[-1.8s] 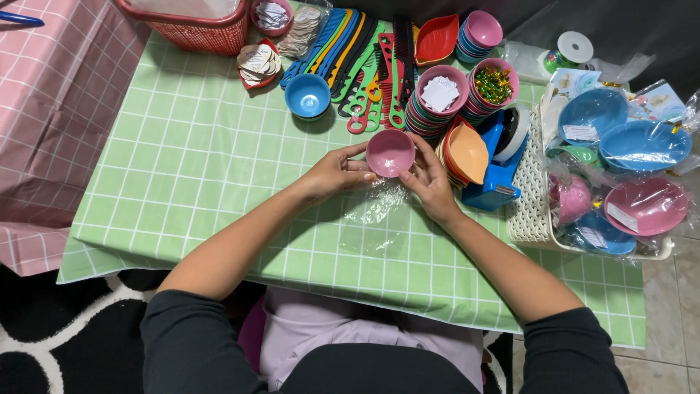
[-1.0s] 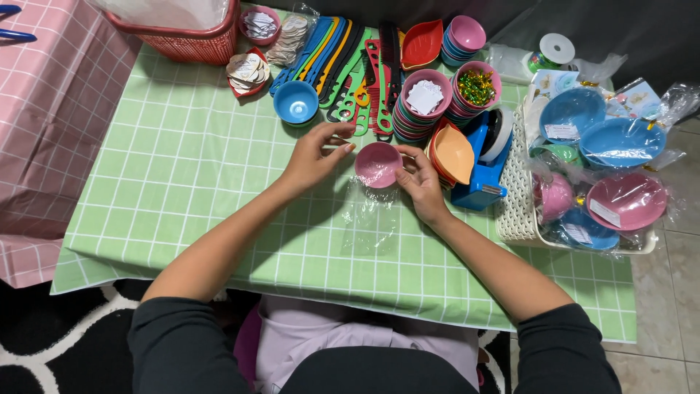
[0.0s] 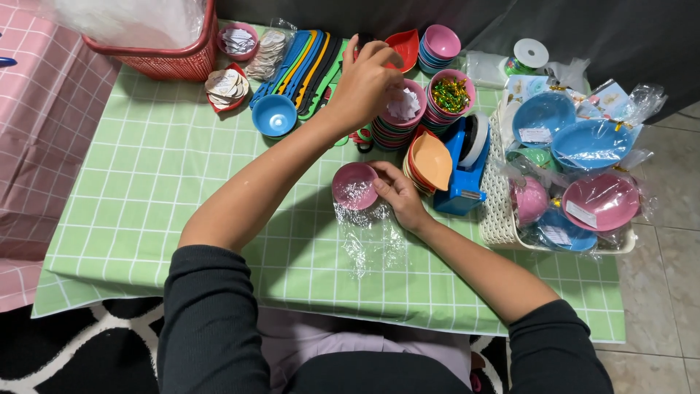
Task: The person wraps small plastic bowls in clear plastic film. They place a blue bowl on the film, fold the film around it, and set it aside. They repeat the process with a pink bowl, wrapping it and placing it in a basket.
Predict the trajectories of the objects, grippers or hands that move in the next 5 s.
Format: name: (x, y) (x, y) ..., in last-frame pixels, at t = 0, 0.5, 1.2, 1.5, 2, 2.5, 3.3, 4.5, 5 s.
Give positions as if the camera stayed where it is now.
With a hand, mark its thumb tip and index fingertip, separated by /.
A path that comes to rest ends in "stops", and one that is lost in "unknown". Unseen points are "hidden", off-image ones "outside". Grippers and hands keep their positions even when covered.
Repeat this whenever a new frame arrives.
small pink bowl: (355, 186) (355, 186) (357, 186) (355, 187) (356, 188) (356, 181) (360, 181) (336, 212) (320, 226)
clear plastic bag: (369, 232) (367, 232) (368, 232) (366, 233) (367, 234) (358, 225) (348, 218) (326, 227) (326, 217)
white paper label: hidden (363, 134) (342, 143) (350, 159) (352, 169) (354, 178) (359, 177) (338, 213) (320, 220)
left hand: (401, 91)/(399, 93) (358, 119)/(369, 121) (337, 143)/(341, 124) (349, 156)/(352, 139) (354, 174)/(364, 168) (347, 155)/(356, 142) (347, 171)/(355, 157) (353, 171)/(352, 167) (353, 169)/(351, 164)
right hand: (374, 180)/(366, 165) (376, 179)/(367, 160) (377, 177)/(367, 160) (376, 178)/(366, 160) (373, 180)/(365, 162) (372, 179)/(368, 155) (380, 176)/(376, 163) (369, 202)/(370, 197) (349, 212)/(359, 206)

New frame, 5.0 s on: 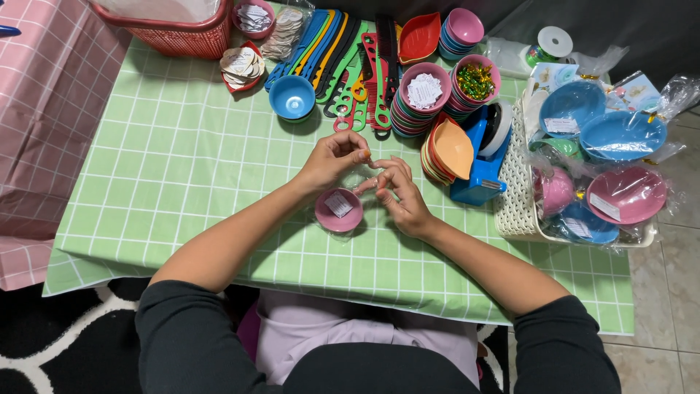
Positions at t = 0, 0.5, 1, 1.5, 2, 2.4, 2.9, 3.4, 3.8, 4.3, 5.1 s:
small pink bowl: (339, 210) (352, 202) (353, 172) (347, 157) (371, 177) (365, 187) (366, 186) (371, 175) (374, 181) (374, 190) (377, 211)
clear plastic bag: (346, 201) (358, 195) (368, 172) (360, 148) (370, 163) (364, 172) (364, 171) (371, 165) (374, 174) (376, 182) (377, 199)
white paper label: (339, 205) (348, 198) (351, 171) (349, 162) (372, 176) (365, 187) (363, 187) (369, 174) (370, 181) (372, 191) (377, 213)
left hand: (375, 154)/(372, 149) (378, 175)/(367, 134) (355, 196)/(371, 138) (360, 189)/(362, 129) (356, 135)/(357, 106) (333, 125)/(343, 132) (334, 118)/(344, 135) (372, 151)/(372, 142) (379, 158)/(376, 152) (385, 167)/(378, 159) (387, 176)/(385, 175)
right hand: (370, 197)/(379, 191) (378, 180)/(390, 184) (391, 176)/(392, 172) (392, 183)/(420, 157) (385, 178)/(403, 136) (380, 187)/(395, 141) (381, 187)/(394, 143) (388, 174)/(394, 140) (402, 162)/(382, 151) (394, 163)/(377, 168) (393, 179)/(383, 192)

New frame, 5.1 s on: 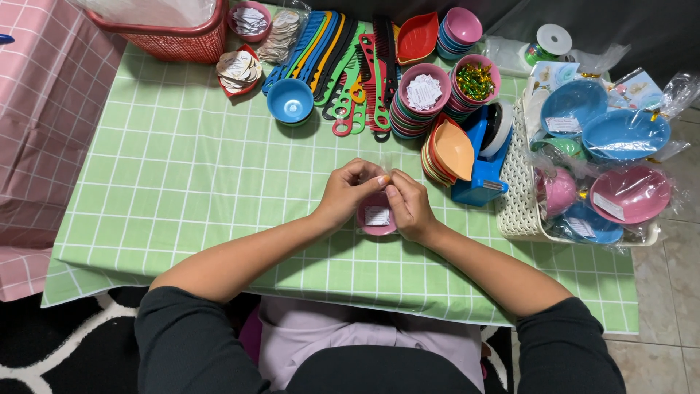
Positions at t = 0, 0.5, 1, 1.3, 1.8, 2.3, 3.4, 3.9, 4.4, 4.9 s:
small pink bowl: (377, 214) (378, 214) (386, 211) (385, 219) (384, 221) (384, 209) (400, 233) (400, 232) (402, 233) (396, 222)
clear plastic bag: (377, 202) (377, 202) (381, 200) (381, 205) (382, 214) (384, 201) (398, 229) (398, 229) (399, 231) (395, 219)
white paper label: (377, 217) (378, 217) (387, 216) (384, 221) (383, 225) (383, 214) (404, 236) (402, 237) (404, 237) (396, 226)
left hand: (387, 179)/(384, 177) (381, 167)/(383, 160) (378, 165)/(381, 160) (379, 170)/(380, 163) (381, 175)/(380, 165) (382, 170)/(381, 143) (478, 57)/(477, 76) (478, 52)/(474, 61) (485, 51)/(487, 59) (432, 109)/(433, 104)
right hand: (393, 182)/(383, 195) (388, 180)/(382, 194) (394, 170)/(383, 188) (381, 182)/(383, 198) (372, 192)/(377, 201) (389, 175)/(376, 187) (385, 201)/(402, 219) (384, 201)/(397, 214) (390, 204)/(398, 219) (391, 189)/(397, 201)

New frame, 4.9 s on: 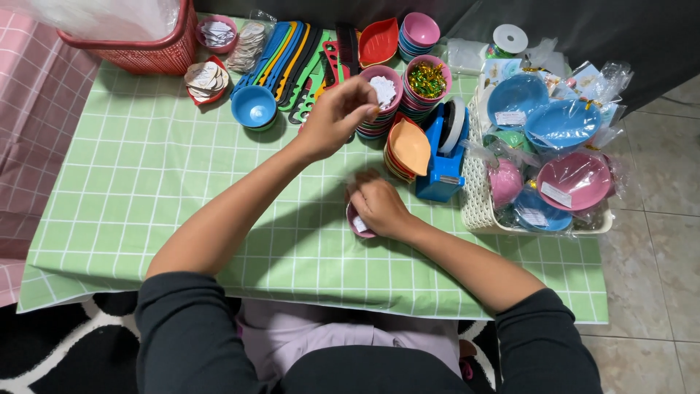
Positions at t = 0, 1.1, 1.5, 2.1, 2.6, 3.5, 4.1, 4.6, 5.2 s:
small pink bowl: (360, 221) (318, 171) (318, 179) (305, 180) (312, 186) (311, 176) (309, 176) (308, 170) (305, 176)
clear plastic bag: (359, 218) (318, 166) (318, 173) (308, 175) (313, 178) (310, 170) (308, 170) (306, 163) (306, 170)
white paper label: (360, 224) (325, 190) (313, 178) (312, 184) (310, 190) (309, 181) (308, 179) (305, 174) hidden
left hand: (378, 109)/(379, 104) (308, 145)/(315, 133) (308, 155)/(314, 141) (313, 156)/(314, 140) (314, 162)/(321, 157) (314, 149)/(315, 148) (315, 148)/(314, 146) (310, 141)/(309, 137) (312, 147)/(311, 142)
right hand: (352, 188)/(361, 201) (307, 140)/(303, 138) (311, 147)/(309, 147) (301, 147)/(306, 143) (305, 147)/(314, 150) (317, 147)/(322, 142) (312, 148)/(313, 149) (315, 146)/(311, 142) (312, 144)/(311, 148)

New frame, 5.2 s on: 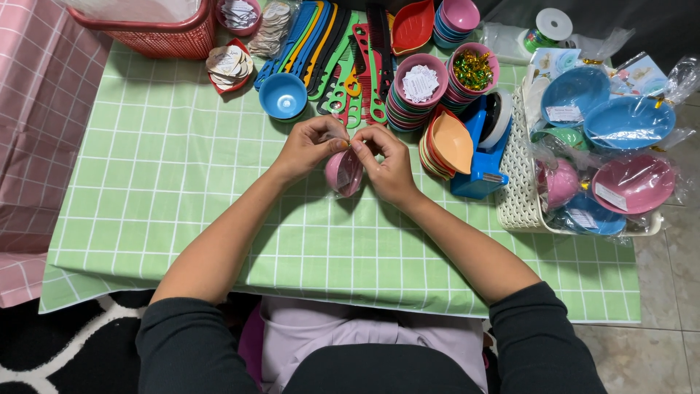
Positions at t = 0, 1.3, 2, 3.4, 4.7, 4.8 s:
left hand: (352, 142)/(349, 136) (351, 145)/(348, 139) (355, 145)/(353, 137) (347, 129)/(349, 126) (340, 120)/(340, 111) (341, 121)/(337, 108)
right hand: (353, 139)/(351, 143) (350, 149)/(348, 147) (349, 148)/(356, 150) (353, 143)/(354, 146) (337, 154)/(339, 136) (340, 154)/(342, 136)

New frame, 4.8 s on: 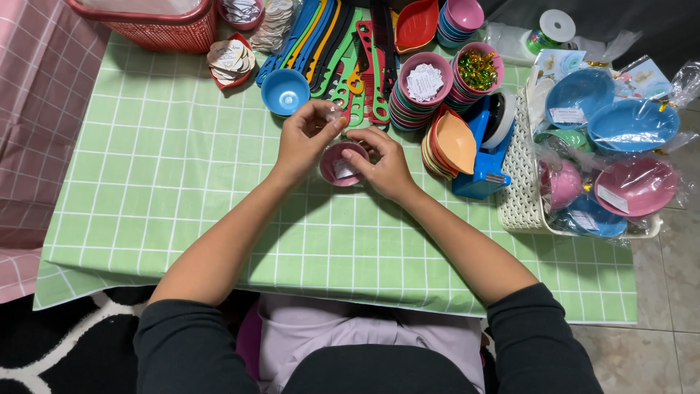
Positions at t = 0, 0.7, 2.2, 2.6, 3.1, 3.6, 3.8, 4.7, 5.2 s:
small pink bowl: (343, 164) (349, 156) (362, 160) (361, 163) (429, 235) (484, 228) (482, 226) (490, 228) (490, 228)
clear plastic bag: (342, 154) (349, 148) (358, 154) (357, 156) (428, 228) (483, 218) (483, 217) (486, 222) (486, 222)
white paper label: (342, 169) (351, 157) (364, 171) (367, 171) (428, 240) (484, 236) (482, 233) stops
gold twist tie: (343, 135) (352, 131) (357, 130) (353, 135) hidden hidden hidden hidden hidden
left hand: (345, 119)/(341, 106) (353, 129)/(341, 112) (338, 122)/(352, 132) (349, 131)/(353, 139) (361, 158)/(363, 161) (363, 162)/(366, 161) (364, 162)/(366, 161) (336, 130)/(341, 125) (297, 108)/(297, 108)
right hand: (343, 152)/(345, 134) (358, 136)/(354, 127) (367, 136)/(364, 130) (348, 187)/(356, 139) (417, 249)/(428, 213) (471, 244)/(469, 218) (471, 240)/(467, 215) (353, 192)/(359, 158) (353, 187)/(357, 156)

